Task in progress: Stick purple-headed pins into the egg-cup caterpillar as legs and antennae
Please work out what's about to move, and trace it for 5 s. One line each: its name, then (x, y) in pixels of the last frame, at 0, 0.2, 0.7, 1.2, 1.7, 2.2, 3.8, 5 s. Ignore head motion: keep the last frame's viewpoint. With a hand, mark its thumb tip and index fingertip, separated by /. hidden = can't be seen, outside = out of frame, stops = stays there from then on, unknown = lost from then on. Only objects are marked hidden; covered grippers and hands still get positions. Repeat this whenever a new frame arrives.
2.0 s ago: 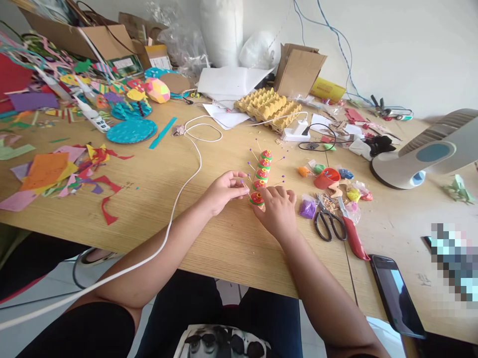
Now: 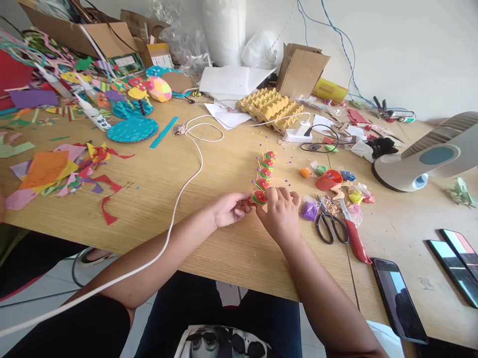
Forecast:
right hand: (263, 202)/(265, 199) (263, 202)/(264, 199) (260, 203)/(263, 199) (262, 202)/(260, 199) (261, 203)/(260, 201) (262, 202)/(260, 200) (284, 188)/(280, 187) (257, 189)/(254, 191)

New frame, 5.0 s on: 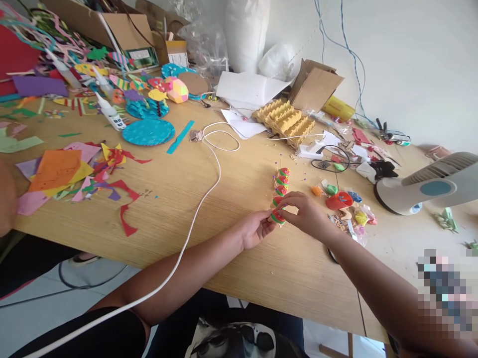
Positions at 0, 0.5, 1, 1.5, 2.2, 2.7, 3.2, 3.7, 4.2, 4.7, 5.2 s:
right hand: (279, 210)/(276, 212) (278, 209)/(277, 212) (277, 209)/(277, 211) (277, 209)/(279, 211) (277, 213)/(278, 217) (278, 212)/(275, 212) (278, 207)/(275, 208) (319, 235)/(318, 237) (299, 236)/(295, 233) (270, 220)/(273, 208) (278, 225)/(275, 216)

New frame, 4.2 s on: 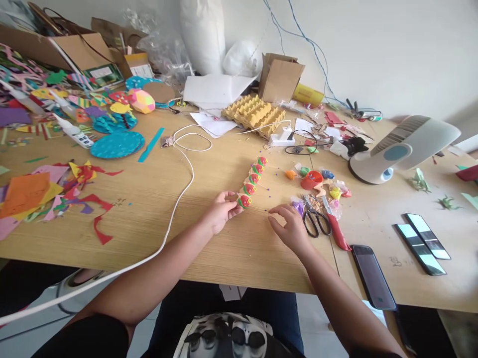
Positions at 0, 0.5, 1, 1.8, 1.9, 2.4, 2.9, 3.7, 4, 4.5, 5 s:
left hand: (238, 202)/(234, 195) (238, 200)/(233, 193) (223, 198)/(228, 186) (231, 207)/(235, 198) (233, 207)/(235, 200) (237, 205)/(236, 204) (237, 203)/(234, 205) (229, 183)/(227, 186) (231, 187)/(229, 188) stops
right hand: (272, 216)/(269, 214) (244, 207)/(246, 196) (252, 210)/(249, 202) (285, 194)/(281, 198) (281, 196)/(277, 200) (281, 196)/(276, 202) (278, 198)/(275, 205) (282, 195)/(282, 186) (274, 192)/(272, 191) (273, 188)/(272, 188) (279, 186)/(279, 188)

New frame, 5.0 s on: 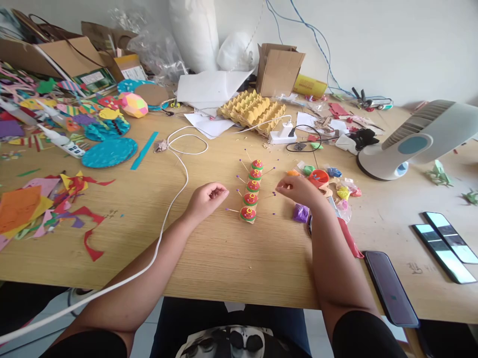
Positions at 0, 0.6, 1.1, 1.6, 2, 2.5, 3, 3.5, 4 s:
right hand: (279, 188)/(280, 190) (334, 198)/(332, 197) (326, 201)/(323, 201) stops

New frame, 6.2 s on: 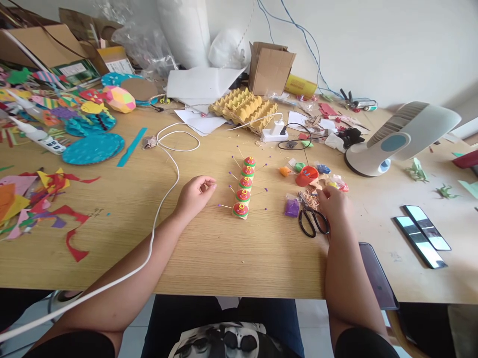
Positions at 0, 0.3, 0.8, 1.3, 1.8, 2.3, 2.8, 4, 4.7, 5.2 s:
bag of yellow clay: (332, 184) (332, 184) (332, 184) (332, 184) (332, 184) (332, 184) hidden (300, 201) (333, 193) hidden
right hand: (317, 191)/(320, 197) (318, 190)/(320, 195) (309, 189)/(309, 190) (286, 178)/(284, 173) (287, 177)/(283, 175) (331, 193)/(331, 192) unknown

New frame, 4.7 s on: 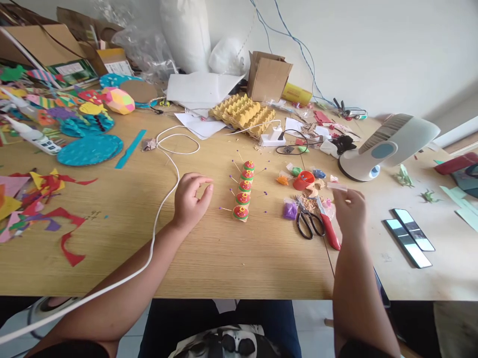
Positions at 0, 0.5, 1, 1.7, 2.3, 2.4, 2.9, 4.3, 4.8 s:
bag of green clay: (296, 171) (296, 171) (295, 171) (311, 162) (251, 232) (254, 231) (248, 248) (251, 245) (252, 243)
left hand: (210, 187)/(211, 182) (209, 186)/(210, 181) (208, 185)/(210, 180) (209, 187)/(210, 182) (233, 228)/(237, 222) (237, 230)/(237, 226) (244, 237)/(239, 238) (242, 233)/(242, 232) (242, 233)/(243, 233)
right hand: (333, 190)/(331, 192) (298, 168)/(304, 164) (294, 169)/(300, 163) (317, 158)/(319, 157) (251, 236)/(252, 226) (251, 238)/(253, 228) (254, 247)/(254, 246) (259, 240)/(257, 243) (252, 240)/(259, 241)

